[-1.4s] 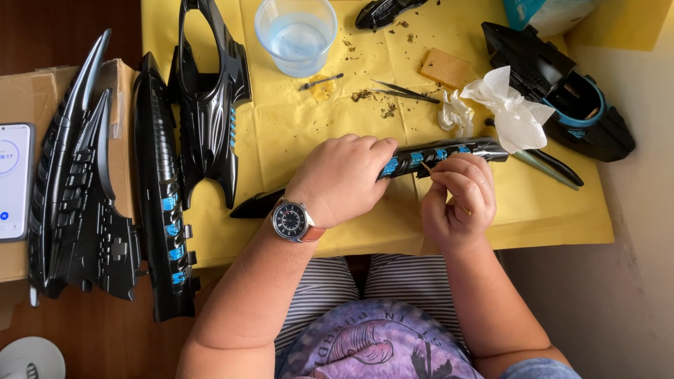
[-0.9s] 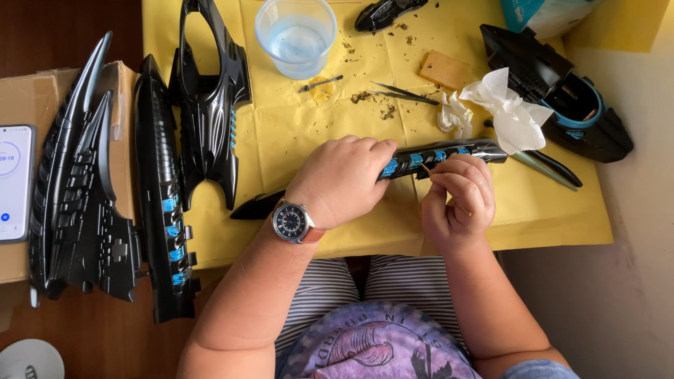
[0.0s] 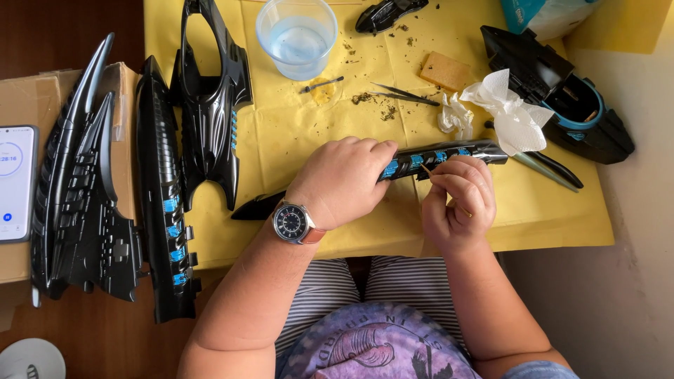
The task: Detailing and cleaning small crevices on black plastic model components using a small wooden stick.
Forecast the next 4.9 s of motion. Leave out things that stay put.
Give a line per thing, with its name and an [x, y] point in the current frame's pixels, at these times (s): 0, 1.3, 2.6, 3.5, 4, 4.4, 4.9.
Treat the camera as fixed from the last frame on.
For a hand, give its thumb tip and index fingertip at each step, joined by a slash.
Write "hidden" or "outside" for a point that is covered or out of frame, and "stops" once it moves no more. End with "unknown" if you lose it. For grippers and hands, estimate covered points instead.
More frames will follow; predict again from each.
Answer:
long black plastic model part with blue accents: [395, 166] [391, 162] [378, 164] stops
small wooden stick: [430, 173] [448, 177] hidden [415, 171] stops
left hand: [384, 181]/[386, 160] [382, 173]/[381, 157] [361, 168]/[359, 175] [372, 174]/[366, 168] stops
right hand: [450, 172]/[432, 180] [462, 185]/[447, 183] [453, 155]/[435, 145] [426, 168]/[418, 178] stops

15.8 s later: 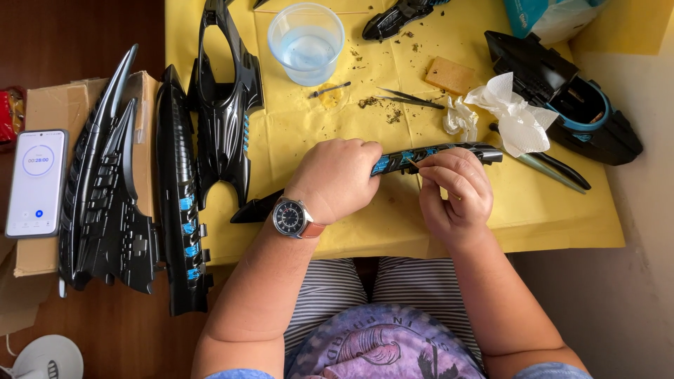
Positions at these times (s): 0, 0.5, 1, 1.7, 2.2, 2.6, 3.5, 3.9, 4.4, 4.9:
right hand: [431, 163]/[419, 172] [433, 164]/[421, 173] [434, 164]/[421, 173] [433, 164]/[420, 173] [435, 163]/[420, 173] [433, 163]/[419, 172] [431, 162]/[420, 171] [434, 165]/[421, 174] [429, 164]/[418, 172] [439, 167]/[435, 181]

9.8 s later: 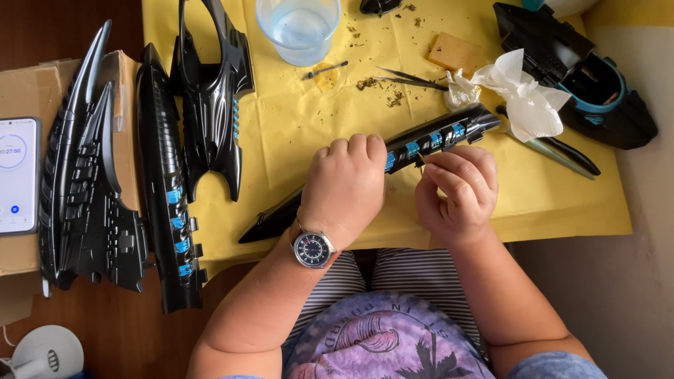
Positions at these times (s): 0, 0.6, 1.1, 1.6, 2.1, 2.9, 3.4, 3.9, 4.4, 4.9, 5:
small wooden stick: [423, 161] [480, 183] [436, 182] [430, 182] [428, 180] [432, 174] [427, 181] stops
left hand: [367, 157]/[368, 149] [369, 164]/[371, 151] stops
right hand: [445, 162]/[426, 172] [471, 173]/[470, 177] [439, 183]/[438, 189] [437, 180]/[433, 187] [433, 178]/[427, 183] [437, 174]/[432, 179] [432, 182]/[429, 187] stops

